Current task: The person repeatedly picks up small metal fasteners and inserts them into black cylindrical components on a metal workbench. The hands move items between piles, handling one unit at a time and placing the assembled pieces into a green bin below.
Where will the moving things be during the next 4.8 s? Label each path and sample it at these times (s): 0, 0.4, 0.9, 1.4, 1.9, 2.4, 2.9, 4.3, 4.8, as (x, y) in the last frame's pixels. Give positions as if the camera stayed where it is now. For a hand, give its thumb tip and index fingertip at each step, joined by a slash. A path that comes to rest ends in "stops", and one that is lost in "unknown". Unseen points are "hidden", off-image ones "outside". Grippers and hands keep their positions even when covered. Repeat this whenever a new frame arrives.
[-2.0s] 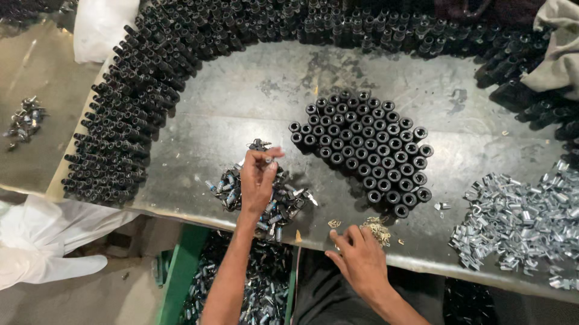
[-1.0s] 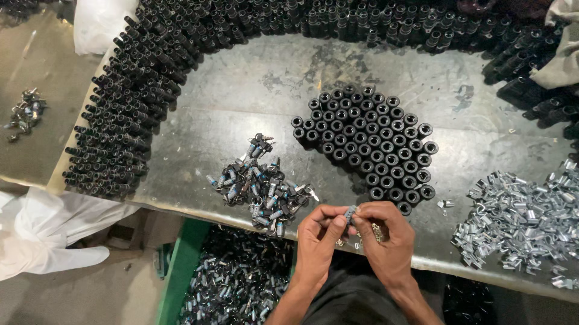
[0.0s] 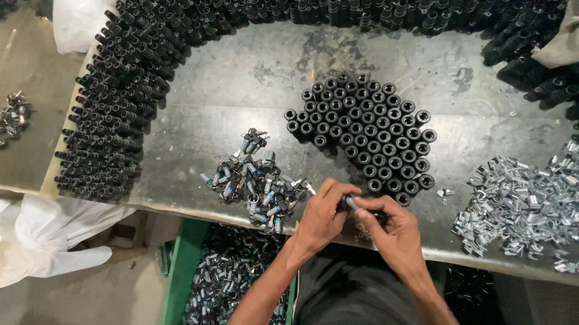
lock cylinder with key: (353, 204) (353, 209) (382, 233) (383, 239) (383, 238) (383, 237) (477, 290) hidden hidden
black cylindrical housing: (345, 202) (353, 214) (365, 229) (377, 245) (380, 254) (369, 236) (471, 274) hidden hidden
lock cylinder with key: hidden hidden hidden hidden hidden hidden hidden (335, 218) (357, 224)
left hand: (344, 209)/(355, 189) (344, 217)/(356, 205) (366, 232)/(372, 221) (374, 253)/(386, 220) (376, 262)/(384, 236) (376, 240)/(366, 227) (342, 214)/(335, 193) (325, 217)/(335, 215) (347, 225)/(350, 222)
right hand: (359, 213)/(355, 199) (357, 224)/(358, 216) (379, 239)/(385, 229) (382, 230)/(371, 220) (385, 239)/(370, 231) (378, 238)/(377, 228) (462, 248)/(455, 267) (356, 220)/(357, 208) (358, 224)/(351, 211)

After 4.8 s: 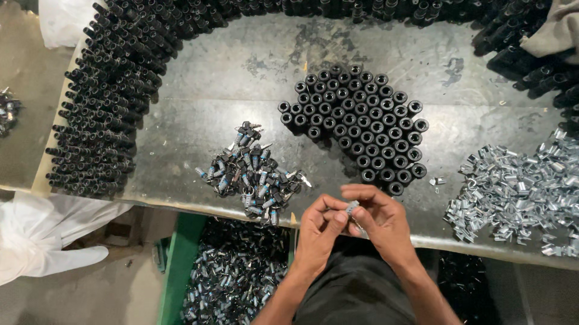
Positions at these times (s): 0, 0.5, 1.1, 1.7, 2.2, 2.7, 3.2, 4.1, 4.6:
lock cylinder with key: (352, 209) (365, 200) (412, 218) (413, 216) (413, 216) (413, 216) (410, 218) (390, 225) (382, 231)
black cylindrical housing: (314, 132) (324, 152) (322, 163) (320, 175) (307, 191) (329, 205) (342, 207) (368, 218) hidden
left hand: (342, 211)/(345, 208) (331, 159)/(325, 145) (322, 204)/(326, 188) (315, 187)/(318, 162) (308, 204)/(305, 186) (329, 216)/(329, 194) (344, 219)/(340, 198) (371, 224)/(373, 205) (357, 222)/(370, 211)
right hand: (353, 210)/(346, 197) (363, 197)/(354, 193) (407, 222)/(407, 211) (367, 225)/(365, 205) (331, 195)/(330, 184) (345, 210)/(343, 199) (398, 221)/(404, 206) (396, 226)/(384, 219) (373, 231)/(379, 222)

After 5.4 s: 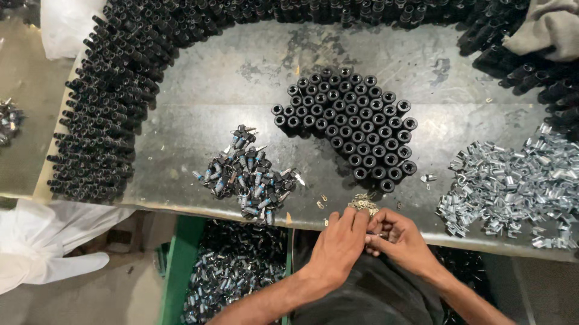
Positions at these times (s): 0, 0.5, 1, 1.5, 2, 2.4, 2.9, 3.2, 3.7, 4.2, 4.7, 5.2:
lock cylinder with key: hidden hidden hidden (284, 163) (317, 196) (345, 203) (360, 208) (405, 207) (393, 207) (364, 216) hidden hidden
black cylindrical housing: (359, 173) (359, 173) (359, 173) (359, 173) (359, 173) (359, 173) (359, 173) (358, 173) (352, 172) (352, 213) hidden hidden
left hand: (360, 238)/(366, 220) (364, 249)/(366, 225) (285, 179)/(283, 165) (286, 162)/(281, 156) (330, 195)/(339, 192) (342, 199)/(348, 194) (355, 213)/(356, 207) (353, 185)/(352, 170) (364, 181)/(363, 172) (350, 224)/(361, 207) (343, 231)/(354, 216) (268, 191)/(263, 183)
right hand: (367, 237)/(370, 230) (372, 230)/(364, 227) (410, 245)/(405, 221) (376, 236)/(379, 203) (404, 224)/(400, 216) (370, 211)/(371, 204) (368, 211)/(368, 203) (407, 209)/(393, 203) (389, 207)/(384, 199) (371, 224)/(368, 209) (360, 238)/(361, 226) (412, 230)/(409, 214)

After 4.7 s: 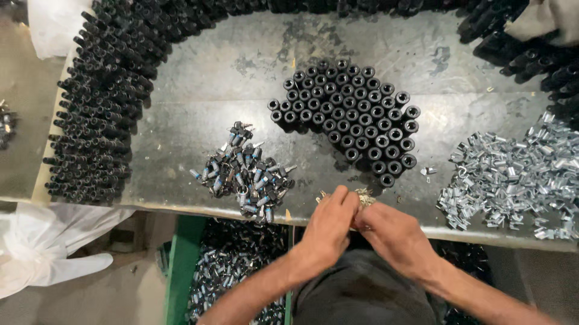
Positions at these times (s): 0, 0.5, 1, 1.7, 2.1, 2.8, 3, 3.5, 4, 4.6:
lock cylinder with key: hidden hidden (274, 171) (332, 215) (343, 222) (364, 215) (370, 215) (393, 229) (448, 218) (392, 209)
black cylindrical housing: (386, 180) (386, 180) (386, 180) (386, 180) (386, 180) (386, 180) (386, 180) (386, 180) (387, 199) (372, 206)
left hand: (345, 225)/(356, 209) (269, 183)/(263, 175) (275, 176)/(269, 167) (337, 217)/(333, 201) (349, 224)/(349, 215) (359, 216)/(362, 212) (364, 215)/(368, 214) (385, 233)/(382, 214) (395, 211)/(390, 199) (377, 215)/(379, 199)
right hand: (363, 231)/(364, 219) (416, 222)/(413, 206) (390, 213)/(388, 202) (382, 238)/(382, 219) (402, 226)/(402, 210) (390, 235)/(390, 225) (387, 223)/(386, 210) (401, 222)/(390, 217) (463, 219)/(430, 209) (396, 216)/(390, 197)

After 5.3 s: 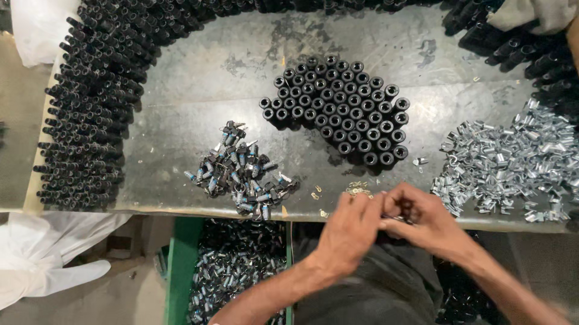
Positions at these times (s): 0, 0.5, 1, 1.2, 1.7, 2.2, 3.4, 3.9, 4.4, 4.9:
lock cylinder with key: hidden hidden (343, 199) (364, 202) (371, 205) (375, 204) (389, 198) (385, 212) hidden hidden
black cylindrical housing: (370, 158) (370, 158) (370, 158) (370, 158) (370, 158) (370, 158) (363, 192) (390, 217) (421, 246) hidden
left hand: (376, 221)/(382, 191) (291, 175)/(278, 171) (338, 201)/(344, 196) (359, 205)/(363, 201) (365, 209)/(367, 206) (370, 208)/(374, 205) (368, 199)/(368, 180) (366, 206)/(373, 195) (404, 268)/(405, 221) (258, 166)/(255, 157)
right hand: (380, 223)/(387, 210) (380, 229)/(380, 196) (393, 216)/(394, 210) (385, 209)/(387, 198) (375, 210)/(383, 207) (382, 211)/(390, 207) (396, 204)/(382, 187) (376, 213)/(384, 203) (438, 241)/(431, 235) (357, 243)/(350, 227)

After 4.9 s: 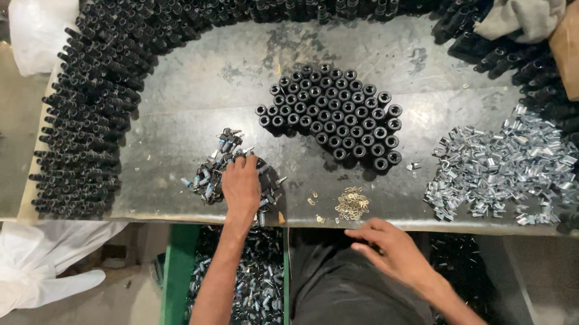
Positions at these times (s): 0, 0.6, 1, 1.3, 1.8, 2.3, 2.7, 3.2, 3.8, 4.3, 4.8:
lock cylinder with key: hidden hidden (253, 172) (264, 175) (327, 212) (350, 212) (368, 199) (357, 215) hidden hidden hidden
black cylindrical housing: (340, 153) (340, 153) (340, 153) (340, 153) (340, 153) (340, 153) (339, 180) hidden hidden hidden hidden
lock cylinder with key: hidden hidden hidden hidden hidden hidden hidden hidden hidden (271, 183) (327, 215)
left hand: (257, 173)/(254, 163) (256, 178)/(256, 170) (257, 169)/(251, 164) (257, 165)/(271, 162) (319, 211)/(326, 210) (342, 210)/(342, 210) (343, 186)/(339, 172) (342, 210)/(348, 196) (289, 179)/(269, 184) (274, 187)/(271, 180) (318, 215)/(326, 213)
right hand: (355, 249)/(349, 233) (307, 231)/(306, 213) (329, 211)/(326, 206) (332, 210)/(330, 201) (340, 214)/(340, 207) (355, 211)/(346, 207) (372, 204)/(363, 194) (351, 216)/(357, 206) (413, 266)/(406, 247) (330, 239)/(324, 224) (341, 214)/(340, 202)

